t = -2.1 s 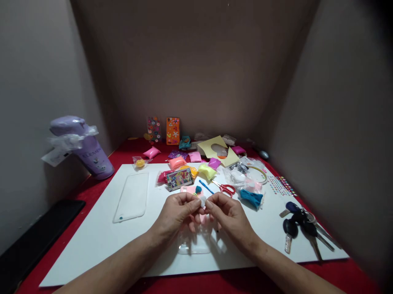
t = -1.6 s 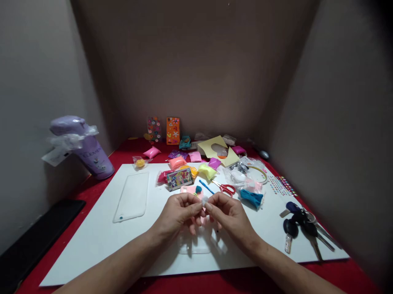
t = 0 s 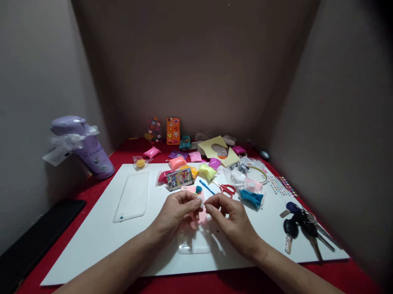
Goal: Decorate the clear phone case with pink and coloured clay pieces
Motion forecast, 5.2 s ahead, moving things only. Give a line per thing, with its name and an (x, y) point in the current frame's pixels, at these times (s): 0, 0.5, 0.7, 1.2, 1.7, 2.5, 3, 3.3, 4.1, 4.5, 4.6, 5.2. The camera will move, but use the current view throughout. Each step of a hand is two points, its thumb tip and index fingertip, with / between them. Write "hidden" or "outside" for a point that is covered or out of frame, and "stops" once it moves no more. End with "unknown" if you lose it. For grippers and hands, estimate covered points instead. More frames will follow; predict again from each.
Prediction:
right hand: (207, 205)/(206, 212) (212, 212)/(205, 211) (212, 213)/(205, 215) (212, 211)/(208, 215) (211, 211)/(207, 213) (212, 212)/(205, 211) (207, 206)/(208, 214) (206, 207)/(207, 215) (207, 211)/(207, 207) (208, 209)/(208, 208) (208, 209)/(207, 205) (211, 210)/(203, 200)

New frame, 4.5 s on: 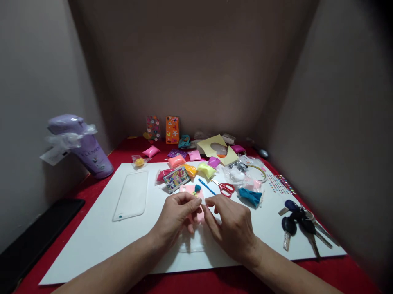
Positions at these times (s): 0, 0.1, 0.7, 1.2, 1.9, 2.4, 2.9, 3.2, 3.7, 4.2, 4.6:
right hand: (207, 207)/(206, 207) (207, 208)/(206, 204) (209, 208)/(202, 199) (210, 208)/(201, 198) (207, 212)/(203, 211) (208, 211)/(206, 212) (209, 210)/(202, 209) (209, 211)/(204, 212) (209, 214)/(208, 218) stops

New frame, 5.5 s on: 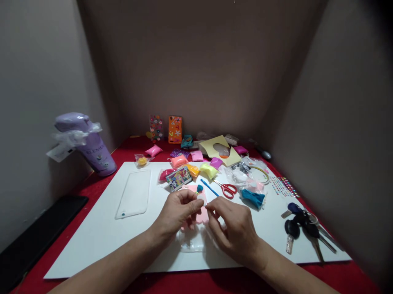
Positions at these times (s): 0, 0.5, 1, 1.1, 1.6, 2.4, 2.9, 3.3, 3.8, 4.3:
right hand: (212, 213)/(206, 214) (212, 215)/(206, 214) (207, 206)/(205, 215) (206, 205)/(206, 216) (206, 205)/(208, 216) (205, 205)/(207, 214) (205, 204)/(208, 214) (207, 204)/(209, 213) (209, 201)/(211, 213) (210, 201)/(210, 212)

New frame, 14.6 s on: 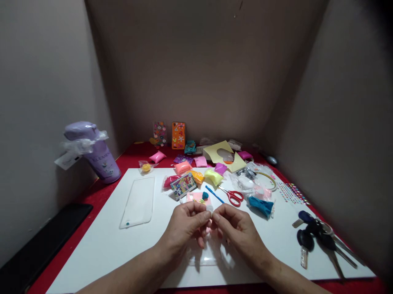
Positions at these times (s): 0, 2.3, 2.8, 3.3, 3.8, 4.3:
small piece of white clay: (210, 210) (198, 197) (210, 213) (211, 214) (213, 207) (207, 216)
left hand: (215, 211)/(209, 216) (202, 198)/(198, 205) (214, 215)/(210, 220) (216, 216)/(210, 224) (204, 202)/(201, 209) (198, 197)/(196, 202)
right hand: (212, 213)/(214, 227) (259, 237)/(254, 259) (215, 203)/(213, 214) (210, 208)/(213, 216) (214, 202)/(217, 211) (211, 210)/(210, 216)

